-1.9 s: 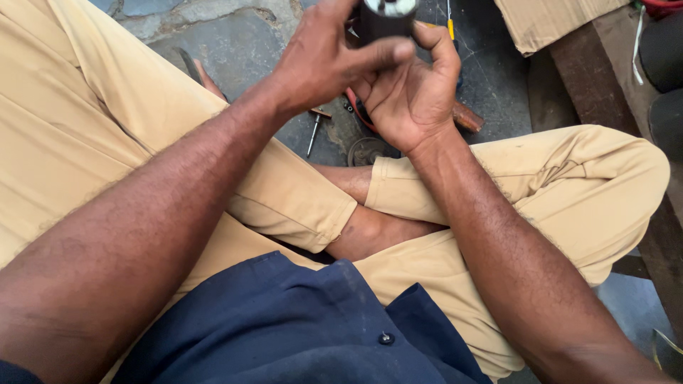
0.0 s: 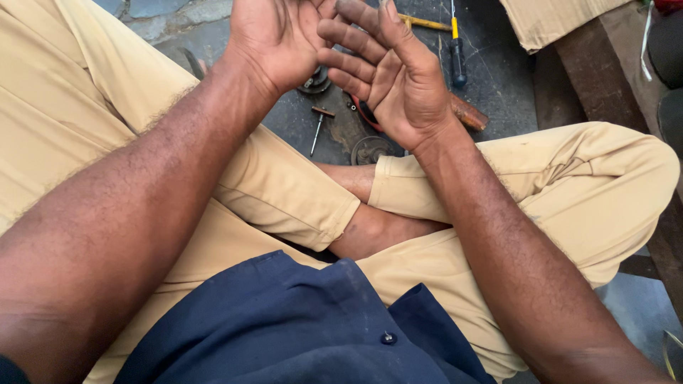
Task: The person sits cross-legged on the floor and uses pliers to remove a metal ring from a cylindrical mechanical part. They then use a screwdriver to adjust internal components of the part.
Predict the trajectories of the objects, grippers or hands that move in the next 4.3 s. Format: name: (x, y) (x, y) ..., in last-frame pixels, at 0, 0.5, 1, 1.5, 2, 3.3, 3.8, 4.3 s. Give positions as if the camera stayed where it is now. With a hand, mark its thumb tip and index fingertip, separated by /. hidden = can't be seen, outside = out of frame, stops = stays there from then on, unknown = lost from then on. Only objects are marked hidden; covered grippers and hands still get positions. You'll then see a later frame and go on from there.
black cylindrical mechanical part: hidden outside (317, 5) (349, 22) (343, 17) hidden hidden (309, 5)
right hand: (397, 10)/(342, 8) (393, 10)/(340, 13) (390, 8)/(341, 15) (352, 35)/(353, 37) (343, 36)/(363, 13) (372, 22)/(375, 17) (366, 26)/(368, 21) (353, 30)/(358, 1)

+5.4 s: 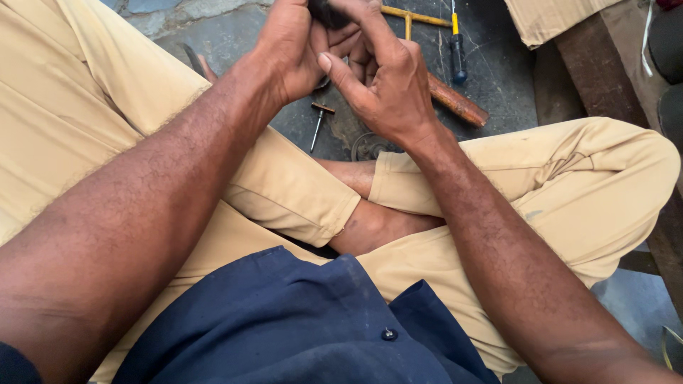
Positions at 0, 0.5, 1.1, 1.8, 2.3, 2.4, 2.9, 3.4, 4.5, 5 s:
black cylindrical mechanical part: (327, 11) (332, 9) (345, 8) (352, 21) (353, 21) (351, 21) (349, 26) (350, 23) (310, 2) (295, 8)
left hand: outside/(352, 1) outside/(353, 1) outside/(352, 6) outside/(343, 14) outside/(348, 8) outside/(356, 16) outside/(351, 33) outside/(348, 25) outside outside
right hand: (326, 61)/(336, 2) (325, 60)/(340, 12) (352, 40)/(374, 2) (381, 26)/(374, 10) (386, 16)/(377, 3) (384, 11)/(377, 7) (372, 13)/(373, 11) (374, 25)/(373, 17) (371, 18)/outside outside

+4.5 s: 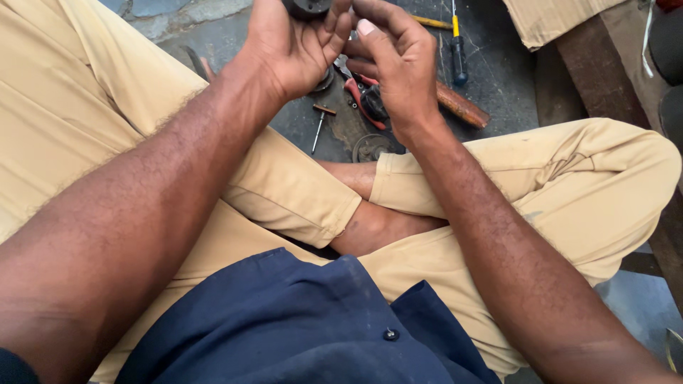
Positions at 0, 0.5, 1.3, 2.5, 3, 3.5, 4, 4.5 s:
black cylindrical mechanical part: (307, 7) (293, 14) (281, 10) (319, 78) (326, 125) (327, 122) (322, 107) (324, 103)
yellow and dark blue screwdriver: (456, 27) (453, 33) (451, 39) (353, 127) (351, 185) (340, 180) (338, 175) (338, 174)
left hand: outside outside outside (310, 37)/(333, 70) (308, 93)/(335, 103) (307, 91)/(337, 100) (295, 84)/(336, 90) (290, 85)/(342, 89)
right hand: (368, 24)/(356, 5) outside (437, 70)/(466, 55) (358, 151)/(358, 110) (363, 229)/(364, 189) (353, 229)/(348, 185) (350, 230)/(345, 181) (351, 229)/(342, 179)

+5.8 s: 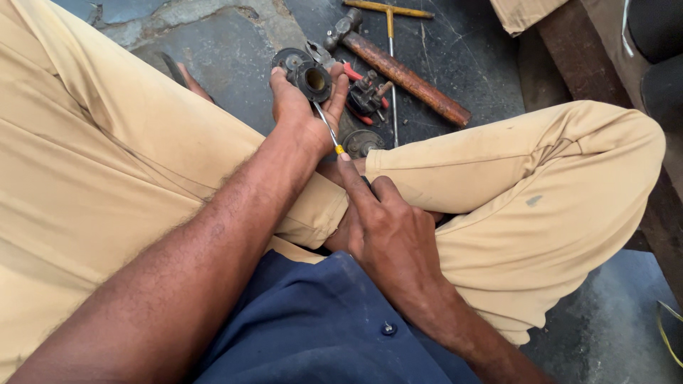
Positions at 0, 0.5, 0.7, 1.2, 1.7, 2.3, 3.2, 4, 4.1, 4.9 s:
black cylindrical mechanical part: (313, 81) (309, 79) (307, 72) (300, 68) (300, 66) (301, 67) (301, 64) (297, 92) stops
yellow and dark blue screwdriver: (340, 150) (338, 145) (339, 140) (335, 135) (334, 138) (332, 139) (349, 133) (334, 157) stops
left hand: (273, 70)/(322, 67) (270, 66)/(321, 67) (267, 62)/(319, 62) (263, 64)/(315, 56) (259, 54)/(315, 53) (261, 53)/(313, 56) (266, 41)/(301, 41) (277, 61)/(297, 65) (278, 61)/(298, 65) (272, 62)/(303, 64)
right hand: (357, 210)/(344, 158) (349, 193)/(342, 147) (353, 190)/(343, 146) (349, 185)/(338, 139) (346, 178)/(343, 140) (345, 179)/(340, 142) (357, 169)/(354, 131) (339, 190)/(341, 145) (339, 190)/(340, 143) (337, 185)/(336, 147)

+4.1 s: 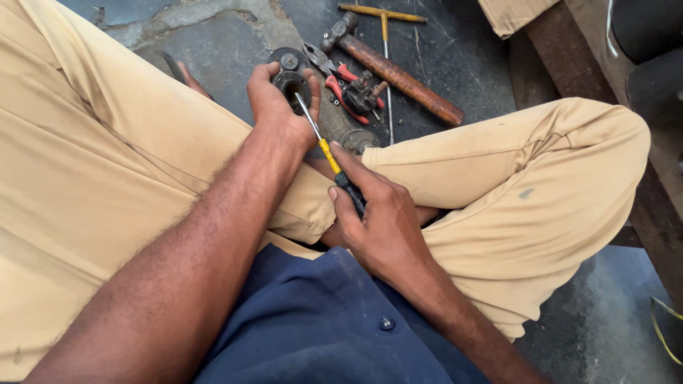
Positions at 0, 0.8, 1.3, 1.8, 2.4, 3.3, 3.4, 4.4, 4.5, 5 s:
yellow and dark blue screwdriver: (330, 156) (330, 159) (331, 159) (333, 158) (334, 155) (335, 140) (334, 140) (331, 151) (330, 152) (335, 158)
left hand: (273, 62)/(294, 66) (267, 63)/(299, 66) (266, 63)/(299, 67) (257, 64)/(299, 65) (258, 62)/(301, 60) (259, 69)/(297, 62) (258, 68)/(296, 62) (261, 68)/(293, 68) (262, 68)/(295, 68) (253, 58)/(297, 63)

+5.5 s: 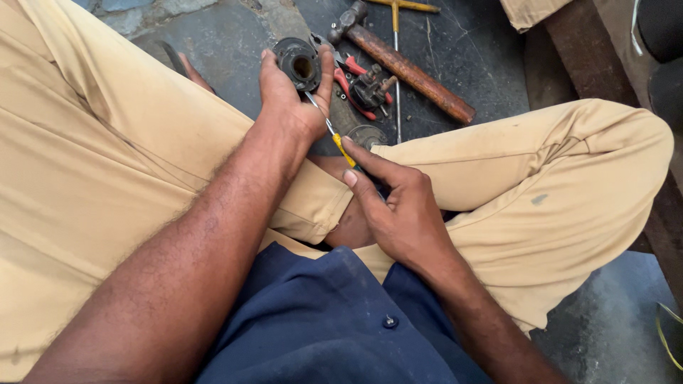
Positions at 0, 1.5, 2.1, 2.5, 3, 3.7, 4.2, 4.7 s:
black cylindrical mechanical part: (301, 67) (296, 61) (308, 50) (297, 53) (289, 51) (296, 57) (291, 57) (288, 56)
yellow and dark blue screwdriver: (344, 149) (339, 136) (356, 120) (348, 122) (335, 138) (347, 122) (341, 124) (338, 129)
left hand: (264, 48)/(309, 47) (266, 46)/(303, 45) (279, 25)/(316, 32) (273, 22)/(305, 39) (262, 27)/(304, 35) (266, 35)/(307, 41) (267, 39)/(304, 40) (263, 39)/(301, 38)
right hand: (347, 175)/(345, 139) (344, 166)/(345, 130) (357, 145)/(364, 115) (348, 145)/(354, 105) (341, 163)/(338, 127) (349, 162)/(348, 120) (349, 163)/(345, 124) (345, 168)/(343, 128)

